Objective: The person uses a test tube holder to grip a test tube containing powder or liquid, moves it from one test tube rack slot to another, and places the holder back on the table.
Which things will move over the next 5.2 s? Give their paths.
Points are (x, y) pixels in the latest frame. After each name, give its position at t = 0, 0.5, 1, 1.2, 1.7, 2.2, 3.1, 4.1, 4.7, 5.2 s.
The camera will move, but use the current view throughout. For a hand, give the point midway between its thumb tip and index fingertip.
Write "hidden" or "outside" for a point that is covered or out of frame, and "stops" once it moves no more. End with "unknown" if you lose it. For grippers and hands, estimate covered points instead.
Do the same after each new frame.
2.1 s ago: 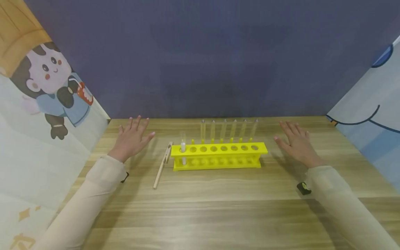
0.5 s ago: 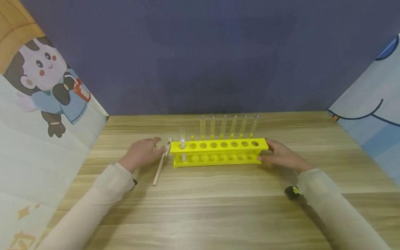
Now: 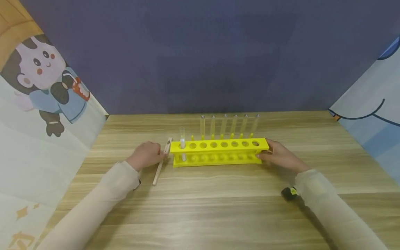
wooden test tube holder: (163, 158) (163, 158) (164, 157) (163, 156) (160, 148) (154, 137) (154, 124) (159, 127) (160, 129) (160, 130)
left hand: (163, 158) (166, 160) (166, 159) (165, 157) (160, 150) (154, 140) (156, 126) (161, 129) (162, 131) (162, 132)

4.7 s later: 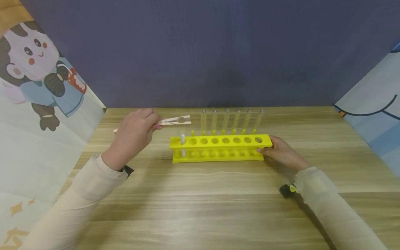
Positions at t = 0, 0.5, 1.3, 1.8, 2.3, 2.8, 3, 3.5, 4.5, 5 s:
wooden test tube holder: (159, 124) (160, 125) (162, 130) (163, 133) (163, 136) (164, 138) (164, 139) (164, 140) (164, 139) (162, 137)
left hand: (161, 126) (162, 127) (163, 133) (163, 136) (163, 140) (164, 142) (164, 143) (165, 143) (164, 142) (162, 139)

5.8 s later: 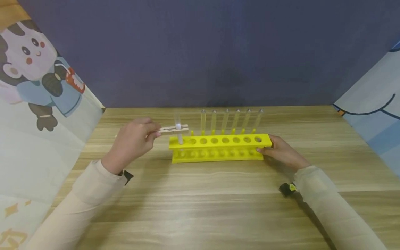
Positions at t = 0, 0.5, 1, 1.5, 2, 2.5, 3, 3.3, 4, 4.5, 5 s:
wooden test tube holder: (159, 131) (157, 127) (156, 124) (156, 122) (158, 121) (163, 121) (167, 122) (169, 123) (171, 127) (172, 130) (173, 133)
test tube with white powder: (179, 129) (178, 125) (177, 122) (177, 121) (180, 119) (184, 120) (188, 121) (190, 121) (191, 125) (192, 128) (192, 130)
left hand: (160, 132) (159, 129) (157, 125) (158, 123) (161, 122) (164, 122) (169, 124) (171, 124) (173, 128) (174, 131) (175, 133)

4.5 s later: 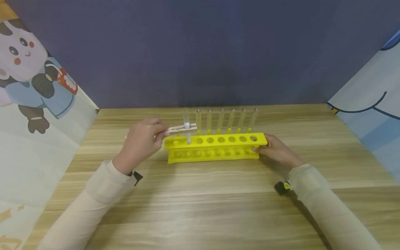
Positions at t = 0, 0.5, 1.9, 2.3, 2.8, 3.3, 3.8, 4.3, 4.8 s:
wooden test tube holder: (167, 131) (168, 133) (169, 138) (170, 140) (170, 140) (169, 138) (168, 136) (167, 132) (165, 128)
test tube with white powder: (188, 128) (188, 130) (189, 135) stops
left hand: (169, 131) (170, 134) (171, 140) (172, 142) (172, 142) (171, 140) (170, 136) (169, 133) (168, 128)

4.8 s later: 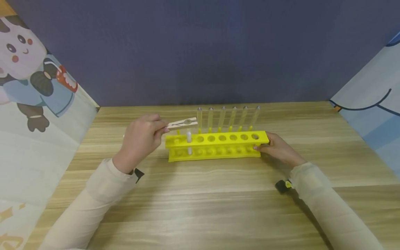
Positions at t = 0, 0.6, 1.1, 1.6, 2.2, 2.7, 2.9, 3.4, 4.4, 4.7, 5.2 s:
wooden test tube holder: (166, 126) (167, 124) (162, 122) (159, 123) (156, 123) (152, 125) (151, 126) (147, 128) (149, 137) (149, 139) (149, 144)
left hand: (169, 127) (169, 125) (165, 123) (162, 124) (158, 125) (155, 127) (153, 128) (150, 129) (149, 142) (150, 142) (149, 145)

